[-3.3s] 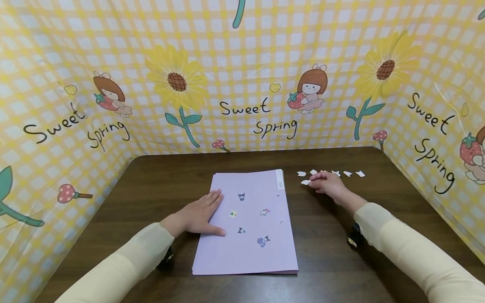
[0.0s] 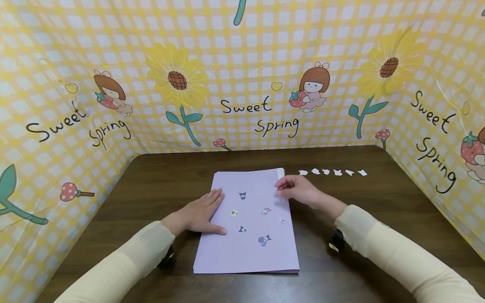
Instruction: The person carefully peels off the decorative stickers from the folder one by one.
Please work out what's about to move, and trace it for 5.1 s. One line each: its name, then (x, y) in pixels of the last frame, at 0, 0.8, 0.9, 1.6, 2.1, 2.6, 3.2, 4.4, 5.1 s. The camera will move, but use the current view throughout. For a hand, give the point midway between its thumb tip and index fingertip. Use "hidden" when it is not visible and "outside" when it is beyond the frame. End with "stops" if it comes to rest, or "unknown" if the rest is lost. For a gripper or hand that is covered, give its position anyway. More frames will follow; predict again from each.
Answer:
pink and white cartoon sticker: (266, 211) (266, 211) (265, 212) (266, 214) (265, 213) (264, 209) (266, 202) (307, 187) (320, 182)
right hand: (268, 190) (258, 210) (258, 210) (259, 213) (257, 212) (256, 207) (259, 199) (301, 186) (312, 181)

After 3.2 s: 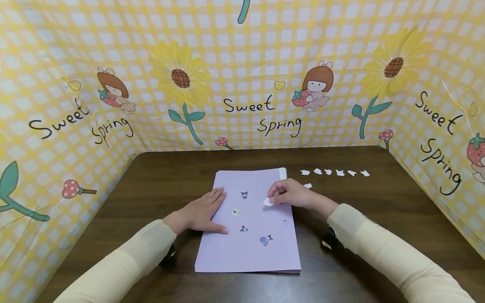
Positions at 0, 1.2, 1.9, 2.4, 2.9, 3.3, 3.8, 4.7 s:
pink and white cartoon sticker: (268, 202) (309, 187) (322, 183) (322, 183) (321, 185) (321, 186) (320, 186) hidden
right hand: (261, 199) (303, 186) (314, 181) (314, 181) (313, 183) (313, 184) (313, 184) (285, 179)

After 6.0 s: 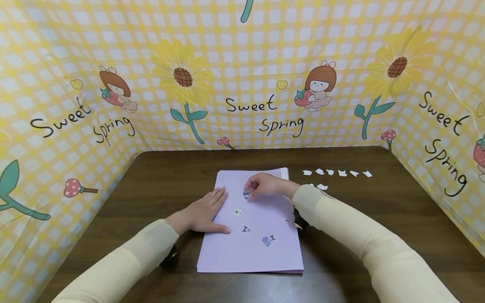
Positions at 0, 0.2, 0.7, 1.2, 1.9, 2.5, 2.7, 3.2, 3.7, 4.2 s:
dark-eared cartoon sticker: (246, 195) (246, 196) (246, 194) (247, 193) (248, 193) (249, 192) (249, 192) (249, 191) (257, 185) (278, 180)
right hand: (240, 193) (239, 195) (237, 195) (238, 196) (238, 196) (239, 196) (240, 195) (243, 189) (253, 185) (272, 180)

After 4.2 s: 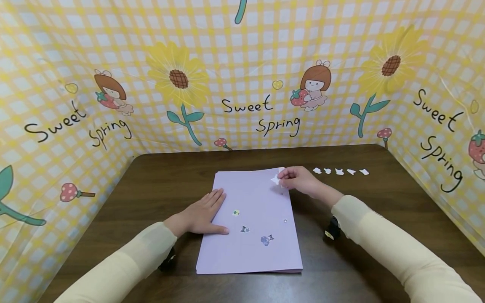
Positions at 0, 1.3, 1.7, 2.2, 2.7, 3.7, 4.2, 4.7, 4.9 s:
dark-eared cartoon sticker: (275, 180) (332, 180) (333, 184) stops
right hand: (270, 180) (324, 180) (325, 183) (325, 185) (325, 186) (299, 183) (269, 207) (259, 231) (257, 235)

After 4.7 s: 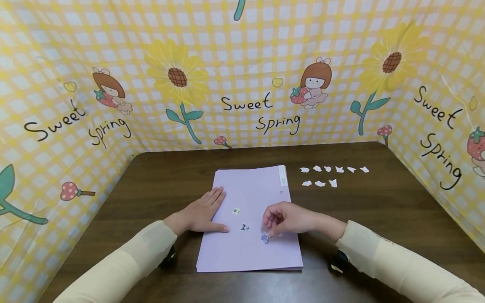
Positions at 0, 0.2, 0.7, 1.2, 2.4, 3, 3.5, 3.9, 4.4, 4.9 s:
right hand: (259, 229) (258, 233) (256, 240) (257, 240) (257, 240) (257, 241) (257, 240) stops

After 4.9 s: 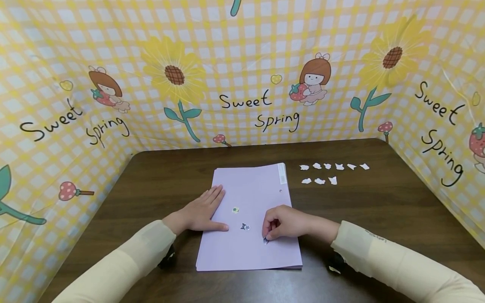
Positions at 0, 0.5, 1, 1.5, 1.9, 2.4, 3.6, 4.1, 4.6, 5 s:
larger purple cartoon sticker: (267, 238) (267, 236) (265, 226) (276, 210) (295, 194) (322, 180) (346, 180) stops
right hand: (257, 236) (259, 230) (262, 227) (273, 212) (290, 195) (316, 181) (338, 181) (337, 183) (338, 182) (337, 178)

